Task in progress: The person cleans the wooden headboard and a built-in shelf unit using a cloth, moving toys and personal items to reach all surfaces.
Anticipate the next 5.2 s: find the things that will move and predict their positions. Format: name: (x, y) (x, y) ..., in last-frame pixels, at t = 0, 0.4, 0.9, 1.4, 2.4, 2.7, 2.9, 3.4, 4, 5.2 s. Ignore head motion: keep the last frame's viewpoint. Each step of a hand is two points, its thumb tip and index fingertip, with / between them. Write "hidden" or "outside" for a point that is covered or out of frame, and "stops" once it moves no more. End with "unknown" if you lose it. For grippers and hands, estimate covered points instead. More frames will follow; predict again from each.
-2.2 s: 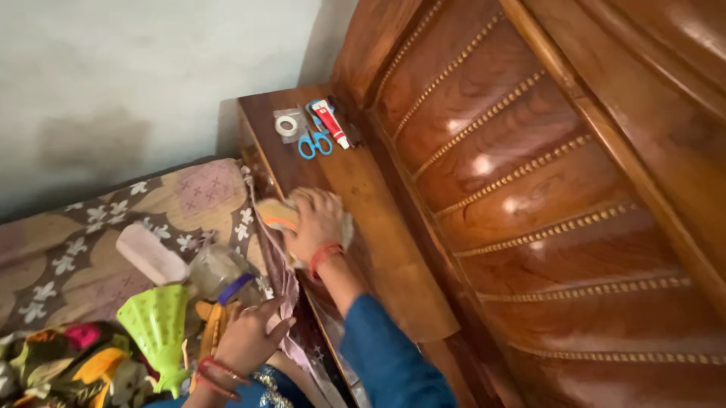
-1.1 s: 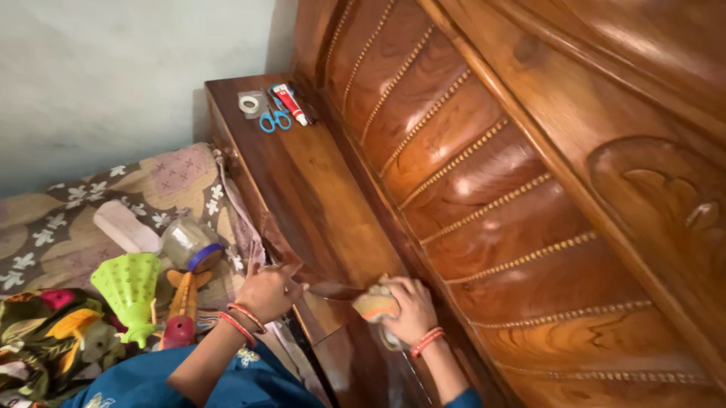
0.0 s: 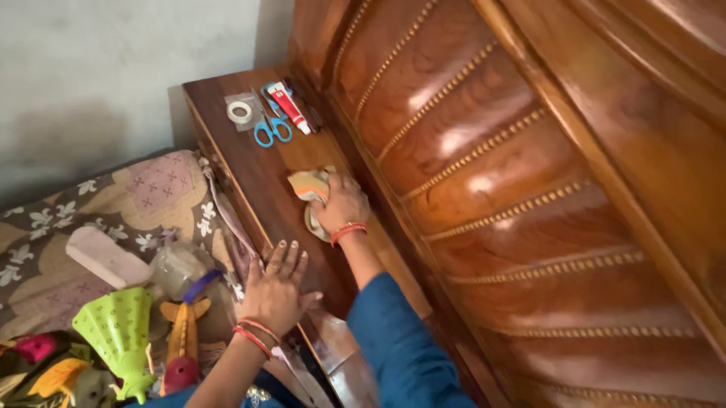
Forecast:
beige cloth with orange stripe: (321, 197) (386, 298) (395, 329) (297, 251) (298, 247) (302, 244) (302, 245) (330, 276) (362, 299) (361, 296)
lime green doll: (119, 335) (119, 335) (119, 335) (119, 335) (122, 331) (115, 329) (101, 327) (138, 295) (293, 233) (311, 236)
left hand: (318, 296)/(303, 251) (316, 301)/(298, 263) (265, 354)/(248, 328) (183, 381)/(167, 367) (165, 349)/(99, 346) (140, 347)/(84, 357) (112, 352)/(79, 359) (136, 354)/(85, 335) (285, 281)/(249, 240) (318, 239)/(270, 159)
right hand: (316, 201)/(327, 176) (385, 304)/(401, 272) (395, 332)/(407, 303) (296, 255)/(302, 224) (291, 247)/(302, 218) (293, 246)/(306, 217) (292, 246)/(306, 217) (325, 279)/(340, 251) (354, 299)/(372, 276) (353, 296)/(370, 274)

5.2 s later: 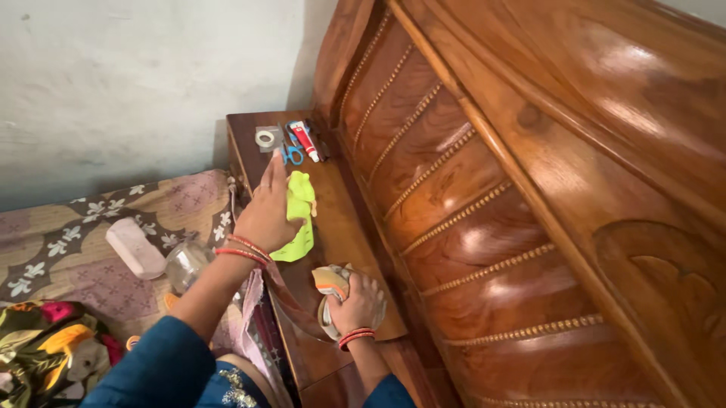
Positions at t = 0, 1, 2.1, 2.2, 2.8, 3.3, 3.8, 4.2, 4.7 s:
beige cloth with orange stripe: (338, 294) (341, 290) (336, 281) (331, 273) (328, 266) (327, 263) (331, 272) (357, 339) (359, 349)
lime green doll: (297, 218) (315, 186) stops
orange toy airplane: (169, 303) (169, 303) (169, 303) (169, 303) (170, 336) (167, 338) (143, 308) (250, 285) (336, 265)
left hand: (303, 224)/(276, 153) (322, 212)/(295, 166) (228, 289)/(215, 266) (211, 301)/(198, 281) (190, 347)/(165, 324) (180, 342)/(163, 335) (156, 324)/(139, 294) (251, 305)/(252, 257) (355, 292)/(368, 266)
right hand: (332, 292)/(349, 275) (334, 290)/(351, 270) (330, 280)/(344, 263) (326, 277)/(341, 259) (323, 267)/(337, 252) (320, 263)/(336, 245) (326, 272)/(343, 255) (355, 336)/(370, 318) (353, 345)/(366, 331)

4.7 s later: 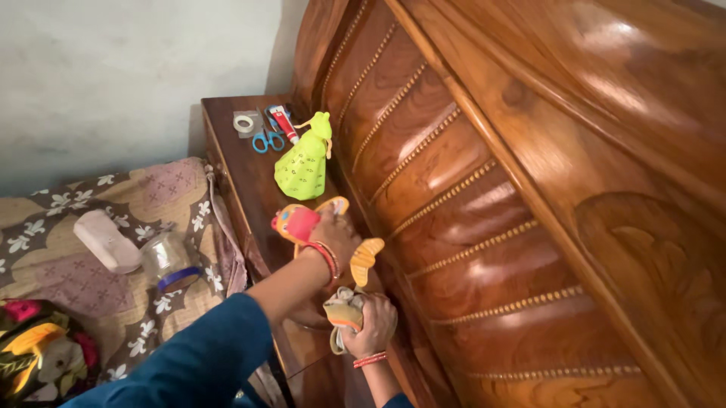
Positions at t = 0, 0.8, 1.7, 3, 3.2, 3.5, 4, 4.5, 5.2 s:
beige cloth with orange stripe: (346, 314) (350, 317) (263, 326) (232, 193) (235, 197) (228, 206) (226, 202) (232, 189) (232, 186)
orange toy airplane: (323, 236) (333, 235) (313, 216) stops
clear jar with blue lid: (171, 262) (171, 262) (171, 262) (210, 138) (242, 128) (255, 115) (271, 110) (263, 80) (263, 80)
left hand: (342, 262)/(354, 239) (350, 254)/(365, 235) (186, 302)/(193, 262) (199, 136)/(190, 100) (236, 117)/(233, 94) (258, 94)/(263, 102) (276, 86)/(271, 96) (129, 170)/(121, 170) (172, 246)/(169, 238)
right hand: (340, 311)/(353, 297) (345, 318)/(361, 300) (260, 330)/(274, 300) (230, 198)/(246, 184) (231, 204)/(247, 189) (227, 215)/(244, 194) (222, 212)/(240, 187) (227, 195)/(241, 170) (223, 190)/(245, 171)

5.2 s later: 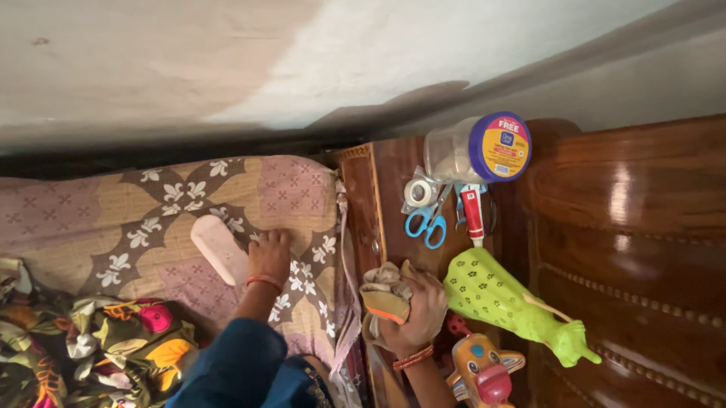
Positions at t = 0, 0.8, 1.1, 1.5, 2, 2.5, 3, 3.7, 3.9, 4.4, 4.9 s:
beige cloth with orange stripe: (388, 297) (387, 300) (385, 300) (368, 305) (362, 324) (357, 322) (392, 358) outside outside outside outside
pale pink glasses case: (222, 249) (221, 250) (235, 248) (335, 236) (460, 251) (500, 265) (520, 309) stops
left hand: (285, 244)/(281, 230) (228, 240)/(179, 253) (243, 243)/(220, 243) (326, 230)/(319, 216) (433, 244)/(432, 206) (451, 246)/(466, 206) (415, 262)/(409, 217) (577, 258)/(585, 207) (569, 242)/(578, 191) (502, 202)/(501, 167) (549, 211)/(554, 157)
right hand: (377, 299)/(406, 272) (375, 301)/(403, 278) (381, 305)/(403, 280) (361, 311)/(385, 291) (357, 333)/(384, 296) (360, 329)/(383, 297) (386, 357)/(406, 334) unknown

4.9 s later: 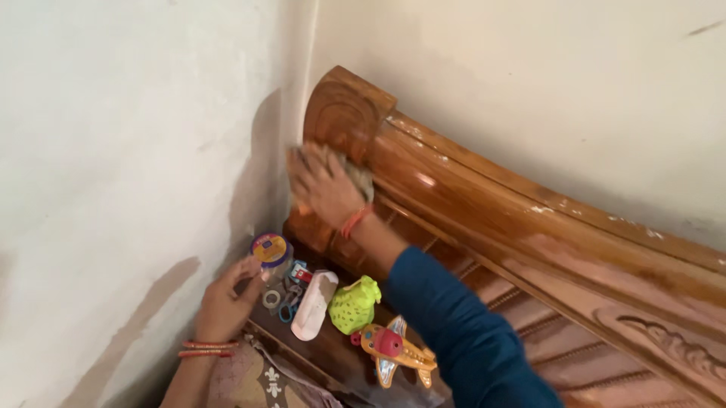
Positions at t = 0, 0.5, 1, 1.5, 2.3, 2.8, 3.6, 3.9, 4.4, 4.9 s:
beige cloth with orange stripe: (327, 181) (338, 96) (386, 136) (546, 232) (395, 135) (435, 181) (404, 169) (483, 239) (472, 208) (393, 173)
left hand: (266, 275)/(256, 258) (277, 265)/(273, 241) (330, 249)/(324, 227) (376, 152)/(358, 105) (345, 174)/(362, 87) (337, 160)/(358, 86) (329, 150)/(350, 95) (341, 148)/(350, 112) (343, 156)/(366, 114) (351, 157)/(366, 117)
right hand: (308, 197)/(294, 177) (334, 108)/(345, 62) (381, 155)/(389, 101) (546, 261)/(544, 207) (379, 150)/(393, 99) (407, 202)/(403, 181) (382, 188)/(375, 166) (466, 262)/(457, 237) (436, 227)/(436, 186) (368, 195)/(363, 176)

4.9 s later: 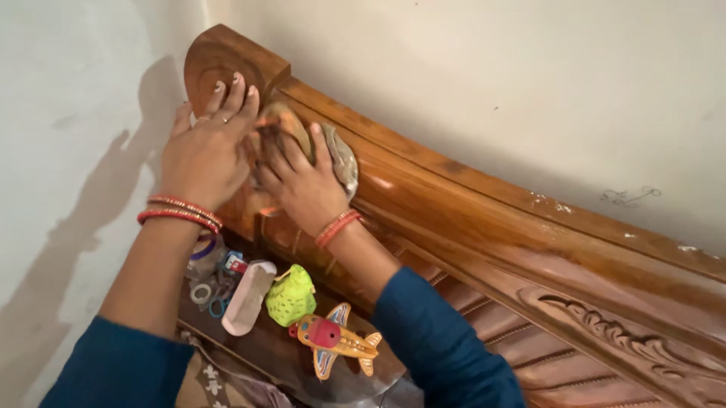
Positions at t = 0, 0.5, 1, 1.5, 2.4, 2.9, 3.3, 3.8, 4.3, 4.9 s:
beige cloth with orange stripe: (302, 154) (383, 236) (286, 189) (377, 248) (299, 201) (455, 294) (440, 244) (253, 80) (359, 157) (347, 155)
left hand: (241, 140)/(252, 90) (252, 158)/(233, 83) (241, 145)/(238, 79) (243, 179)/(229, 143) (259, 242)/(260, 220) (303, 189)/(309, 180) (266, 185)/(273, 174) (177, 180)/(182, 165) (251, 186)/(259, 174) (193, 185)/(196, 171)
right hand: (275, 182)/(267, 160) (372, 265)/(351, 231) (259, 206)/(251, 173) (349, 281)/(358, 254) (274, 230)/(275, 199) (421, 318)/(430, 288) (423, 259)/(428, 223) (229, 98)/outside (333, 194)/(346, 90) (289, 178)/(333, 92)

